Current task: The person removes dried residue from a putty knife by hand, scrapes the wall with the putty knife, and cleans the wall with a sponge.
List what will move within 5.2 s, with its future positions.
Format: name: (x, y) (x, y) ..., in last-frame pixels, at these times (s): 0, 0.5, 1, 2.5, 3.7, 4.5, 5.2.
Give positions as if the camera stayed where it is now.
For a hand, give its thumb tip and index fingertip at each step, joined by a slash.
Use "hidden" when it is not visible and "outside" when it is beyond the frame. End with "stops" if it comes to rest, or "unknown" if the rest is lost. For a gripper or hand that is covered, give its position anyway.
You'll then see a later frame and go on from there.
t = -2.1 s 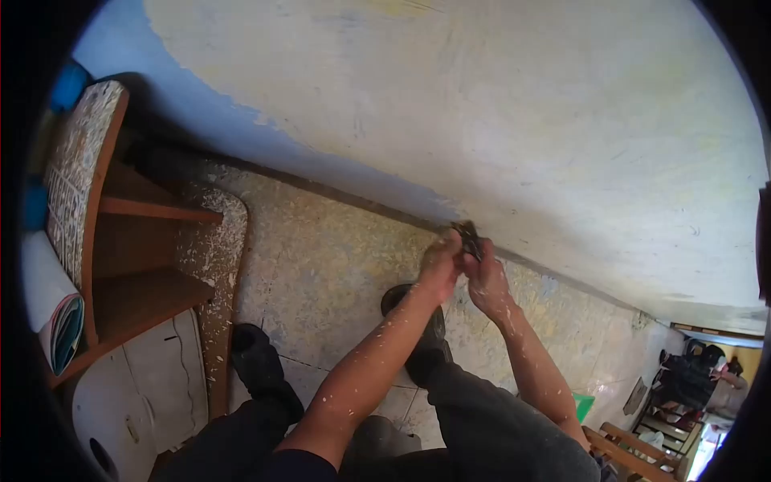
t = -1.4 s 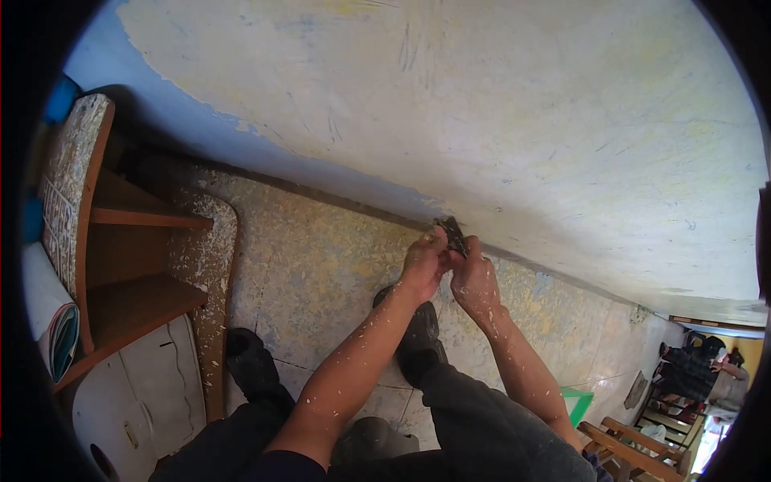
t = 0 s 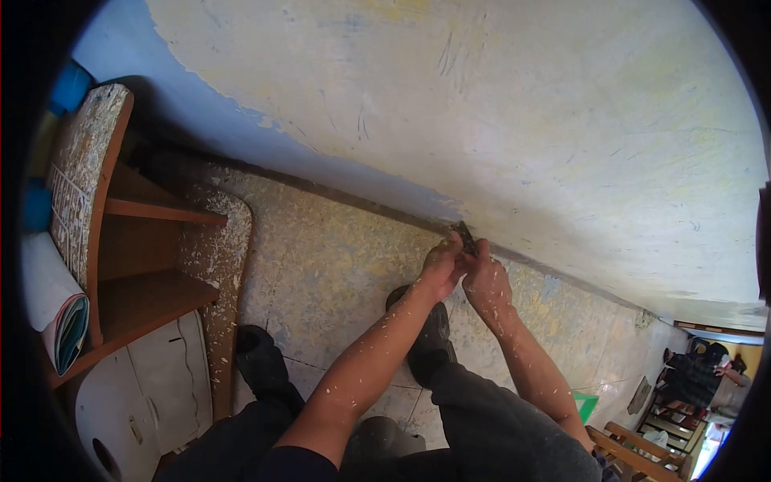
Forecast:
metal putty knife: (465, 240) (461, 238) (453, 236) (465, 242) (458, 257) (465, 242) (461, 238)
left hand: (456, 236)/(463, 239) (452, 233)/(459, 238) (445, 232)/(455, 240) (452, 231)/(459, 242) (452, 256)/(466, 270) (463, 242)/(467, 246) (455, 236)/(461, 240)
right hand: (468, 260)/(478, 246) (460, 257)/(469, 244) (457, 258)/(467, 239) (460, 258)/(467, 248) (468, 285)/(472, 268) (463, 266)/(474, 252) (458, 264)/(473, 245)

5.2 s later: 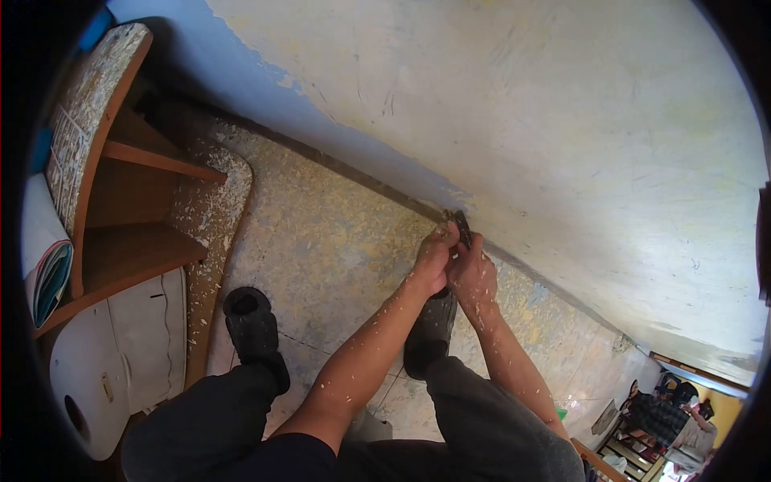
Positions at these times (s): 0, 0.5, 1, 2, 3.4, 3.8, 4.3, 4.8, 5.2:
metal putty knife: (461, 231) (467, 233) (478, 240) (475, 233) (476, 230) (486, 235) (479, 232) (490, 241) (471, 227)
left hand: (456, 229)/(460, 233) (462, 232)/(467, 234) (472, 238)/(475, 240) (472, 227)/(475, 233) (468, 226)/(474, 228) (479, 233)/(484, 236) (476, 235)/(481, 236) (484, 239)/(488, 241) (465, 225)/(475, 228)
right hand: (454, 257)/(472, 241) (456, 259)/(475, 241) (465, 264)/(483, 248) (473, 256)/(486, 236) (479, 256)/(484, 233) (488, 262)/(495, 243) (480, 262)/(493, 240) (482, 268)/(493, 243) (469, 259)/(483, 231)

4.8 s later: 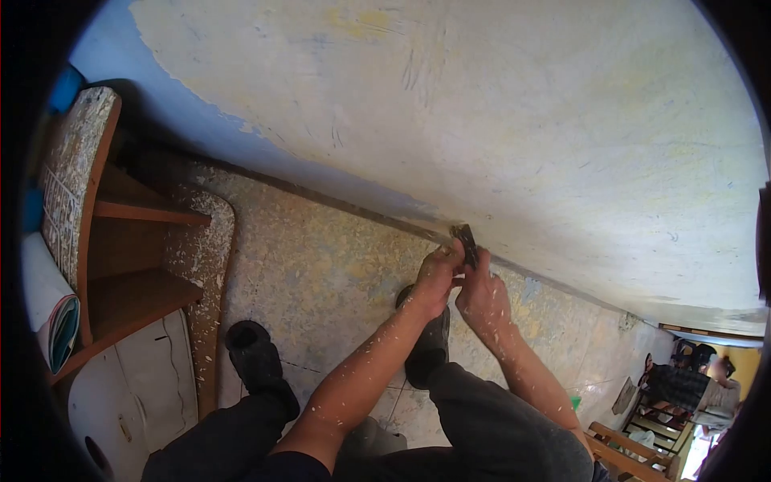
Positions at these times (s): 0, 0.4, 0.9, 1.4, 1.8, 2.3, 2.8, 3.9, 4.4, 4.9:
metal putty knife: (467, 246) (447, 235) (430, 232) (453, 241) (447, 240) (452, 238) (459, 244) (473, 250) stops
left hand: (460, 245)/(467, 247) (440, 235)/(451, 236) (425, 234)/(436, 237) (446, 242)/(453, 243) (440, 237)/(448, 241) (447, 240)/(452, 237) (453, 246)/(460, 244) (461, 236)/(468, 246) (453, 235)/(456, 248) (458, 234)/(463, 246)
right hand: (463, 274)/(471, 248) (449, 267)/(458, 238) (435, 269)/(446, 237) (447, 272)/(461, 243) (444, 270)/(457, 242) (457, 262)/(467, 238) (458, 271)/(467, 247) (464, 270)/(475, 253) (458, 257)/(469, 247) (462, 257)/(474, 246)

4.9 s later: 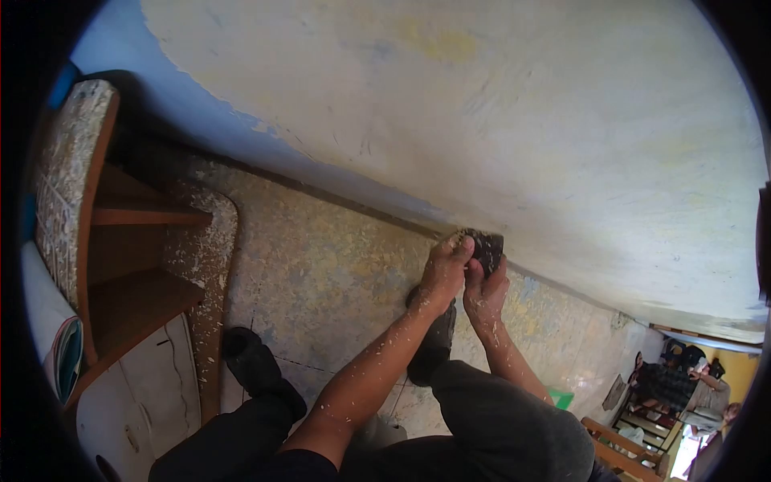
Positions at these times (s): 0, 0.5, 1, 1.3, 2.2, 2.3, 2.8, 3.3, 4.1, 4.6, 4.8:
metal putty knife: (485, 251) (476, 247) (476, 242) (474, 244) (467, 246) (464, 247) (461, 247) (462, 246) (456, 243) (464, 246) (456, 242)
left hand: (470, 240)/(473, 250) (459, 229)/(470, 239) (459, 231)/(467, 239) (459, 229)/(468, 236) (452, 229)/(461, 238) (449, 230)/(455, 238) (449, 229)/(458, 239) (448, 233)/(458, 242) (442, 226)/(452, 233) (449, 233)/(458, 241) (443, 230)/(452, 235)
right hand: (473, 261)/(484, 251) (469, 255)/(476, 248) (471, 252)/(478, 241) (467, 261)/(480, 249) (459, 258)/(470, 243) (458, 256)/(472, 239) (454, 258)/(466, 244) stops

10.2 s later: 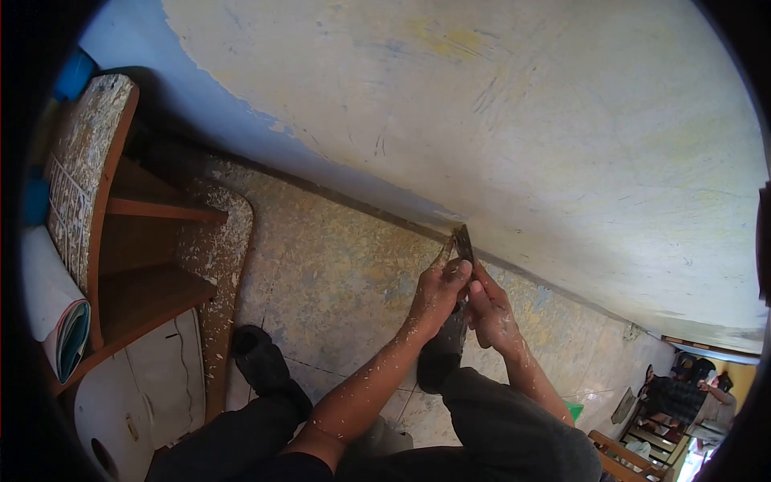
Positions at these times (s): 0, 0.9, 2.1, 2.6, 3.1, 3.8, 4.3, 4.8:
metal putty knife: (465, 254) (478, 254) (458, 255) (457, 254) (447, 249) (446, 247) (460, 251) (436, 241)
left hand: (472, 264)/(466, 251) (496, 264)/(493, 249) (471, 255)/(481, 257) (468, 252)/(476, 258) (457, 254)/(469, 262) (460, 253)/(468, 252) (466, 253)/(477, 260) (446, 248)/(457, 252)
right hand: (471, 282)/(469, 260) (493, 299)/(492, 269) (472, 281)/(466, 264) (469, 285)/(465, 265) (464, 276)/(459, 258) (464, 276)/(460, 256) (477, 277)/(469, 262) (448, 275)/(446, 261)

